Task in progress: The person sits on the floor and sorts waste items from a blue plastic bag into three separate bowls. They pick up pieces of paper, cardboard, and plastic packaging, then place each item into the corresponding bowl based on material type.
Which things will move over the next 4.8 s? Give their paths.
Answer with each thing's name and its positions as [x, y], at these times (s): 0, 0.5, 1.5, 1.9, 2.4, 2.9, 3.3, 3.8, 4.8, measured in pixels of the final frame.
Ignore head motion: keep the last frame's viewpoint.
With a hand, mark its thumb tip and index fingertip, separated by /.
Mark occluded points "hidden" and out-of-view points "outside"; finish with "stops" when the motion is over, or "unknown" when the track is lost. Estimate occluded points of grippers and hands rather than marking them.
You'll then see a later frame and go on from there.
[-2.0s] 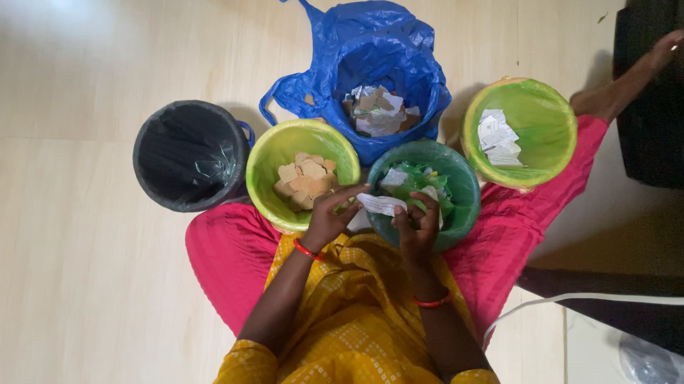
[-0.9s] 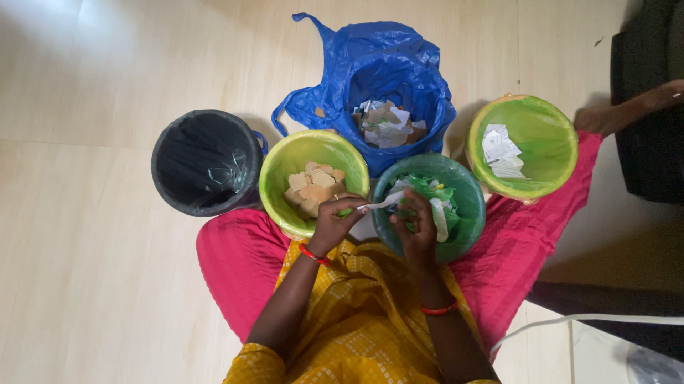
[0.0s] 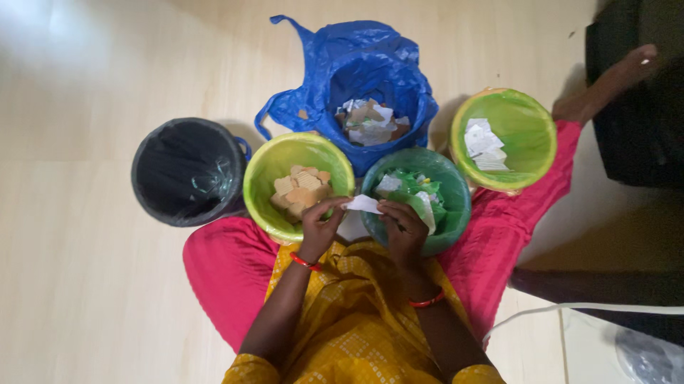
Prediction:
long white printed paper strip: [363, 204] [492, 149] [487, 147] stops
small brown cardboard scrap: hidden hidden hidden hidden [373, 106] [305, 185] [310, 187] hidden hidden
left hand: [342, 207]/[347, 200] [340, 206]/[344, 196] [355, 123]/[351, 124] [359, 121]/[354, 120] [378, 108]/[380, 102] [313, 197]/[317, 184] [318, 203]/[322, 187] [320, 200]/[321, 191] [319, 201]/[319, 184]
right hand: [385, 213]/[381, 207] [504, 168]/[506, 155] [500, 177]/[502, 170] [499, 177]/[501, 170] [506, 179]/[508, 174] [402, 206]/[404, 194] [371, 223]/[375, 207] [368, 226]/[371, 212] [372, 221]/[375, 208]

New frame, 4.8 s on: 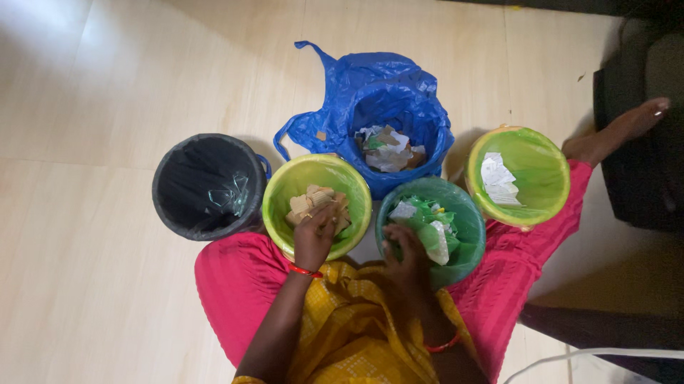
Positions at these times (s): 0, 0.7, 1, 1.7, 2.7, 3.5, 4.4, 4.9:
green plastic scrap: [385, 138] [385, 138] [385, 138] [381, 129] [414, 190] [446, 198] [437, 214] [443, 212]
square white printed paper scrap: hidden hidden hidden [398, 151] [399, 207] [401, 217] [414, 203] [416, 200]
torn brown cardboard piece: hidden hidden hidden hidden [425, 196] [445, 216] [453, 218] [476, 227]
left hand: [333, 220]/[335, 203] [334, 225]/[337, 212] [341, 227]/[343, 217] [341, 221]/[343, 218] [371, 227]/[372, 210] [381, 226]/[381, 218] [402, 222]/[399, 201] [399, 214]/[401, 203]
right hand: [384, 243]/[387, 230] [385, 141]/[376, 134] [387, 145]/[381, 130] [391, 134]/[397, 128] [407, 198]/[414, 205] [433, 210]/[434, 204] [459, 225]/[450, 218] [485, 225]/[474, 218]

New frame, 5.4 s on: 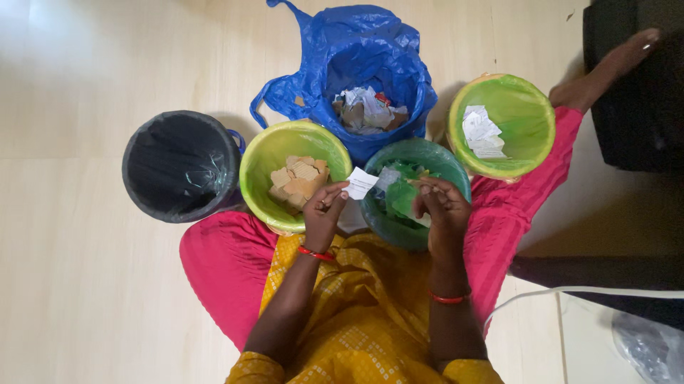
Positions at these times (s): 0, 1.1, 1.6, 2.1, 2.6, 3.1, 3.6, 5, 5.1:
square white printed paper scrap: [360, 183] [358, 197] [365, 196] [370, 197] [477, 137] [497, 152] stops
torn brown cardboard piece: [423, 183] [487, 133] hidden hidden hidden [465, 143] [467, 141] [302, 179] [299, 178]
left hand: [345, 196]/[346, 184] [341, 201]/[346, 193] [349, 205]/[351, 194] [354, 205]/[355, 199] [388, 203]/[389, 191] [403, 199]/[408, 195] [403, 201]/[407, 195] [300, 186]/[296, 177] [295, 185]/[289, 171]
right hand: [427, 190]/[425, 182] [491, 132]/[510, 119] [393, 197]/[396, 182] [381, 207]/[384, 193] [489, 144]/[503, 140] [486, 137]/[476, 120] [464, 153]/[460, 142] [365, 210]/[363, 206] [366, 211]/[362, 206]

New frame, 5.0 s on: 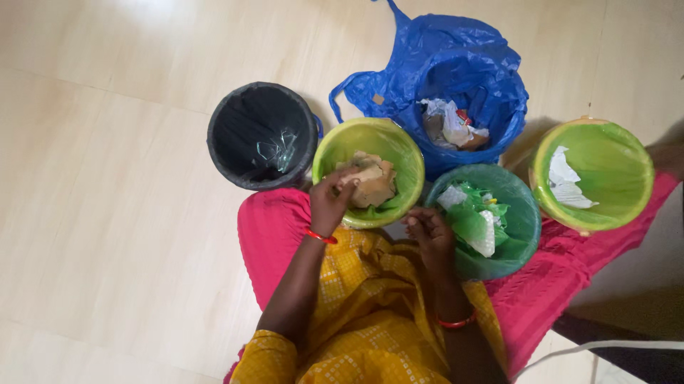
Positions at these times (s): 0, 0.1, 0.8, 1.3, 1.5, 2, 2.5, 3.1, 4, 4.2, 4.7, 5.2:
small red wrapper: [463, 115] [463, 115] [463, 115] [455, 111] [452, 110] [445, 106] [474, 111] [412, 201] stops
left hand: [356, 182]/[355, 172] [352, 180]/[349, 164] [350, 176]/[341, 154] [349, 179]/[347, 166] [349, 178]/[346, 167] [354, 184]/[349, 179] [391, 233]/[391, 212] [401, 208]/[405, 192] [396, 198]/[402, 185] stops
right hand: [414, 220]/[412, 215] [414, 220]/[411, 215] [481, 126]/[478, 120] [443, 128]/[441, 126] [441, 130]/[441, 127] [444, 118]/[456, 100] [480, 113]/[475, 109] [421, 202]/[419, 192] [416, 206]/[416, 191] [413, 207]/[414, 190] [419, 201]/[419, 192] [429, 201]/[435, 192]

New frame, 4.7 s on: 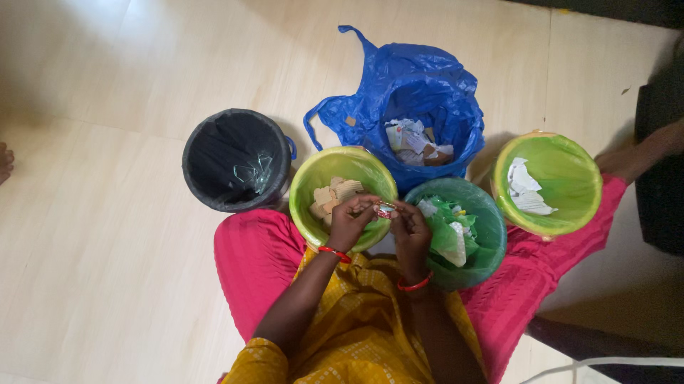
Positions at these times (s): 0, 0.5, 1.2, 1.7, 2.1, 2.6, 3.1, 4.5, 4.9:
small red wrapper: [385, 210] [389, 210] [473, 225] [433, 225] stops
white paper scrap with handwriting: hidden hidden hidden hidden hidden hidden [423, 127] [391, 205] [403, 219]
left hand: [375, 209]/[378, 200] [376, 210]/[376, 196] [371, 210]/[373, 202] [381, 202]/[384, 191] [413, 133]/[422, 126] [408, 135]/[412, 130] [408, 132]/[416, 119] [386, 211]/[390, 209] [394, 223]/[395, 220]
right hand: [396, 215]/[396, 206] [404, 214]/[410, 206] [485, 228]/[485, 223] [464, 230]/[470, 219] [475, 232]/[476, 225] [478, 232]/[478, 223] [481, 233]/[482, 224] [428, 239]/[429, 229] [416, 235]/[413, 219]

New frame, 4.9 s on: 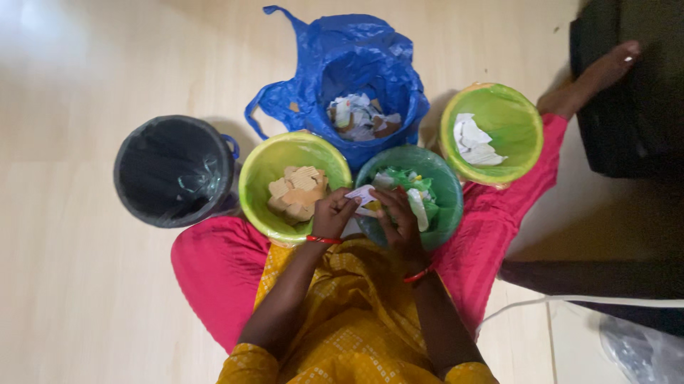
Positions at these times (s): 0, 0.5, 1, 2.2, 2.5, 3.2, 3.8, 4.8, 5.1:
white paper scrap with handwriting: [362, 196] [386, 187] [457, 166] [471, 139] stops
yellow and cream packaging piece: [371, 207] [373, 217] [370, 216] [371, 208] [369, 200] [379, 210] [396, 200] [395, 212] [395, 212]
left hand: [358, 200]/[359, 198] [355, 201]/[361, 193] [352, 201]/[357, 196] [355, 208]/[353, 198] [352, 202]/[347, 190] [352, 204]/[352, 192] stops
right hand: [379, 209]/[373, 193] [398, 202]/[396, 190] [469, 169]/[472, 164] [380, 211]/[390, 191] [384, 218]/[393, 200] [389, 219]/[388, 207] [400, 208]/[404, 204] [442, 199]/[458, 184] [432, 203]/[440, 191]

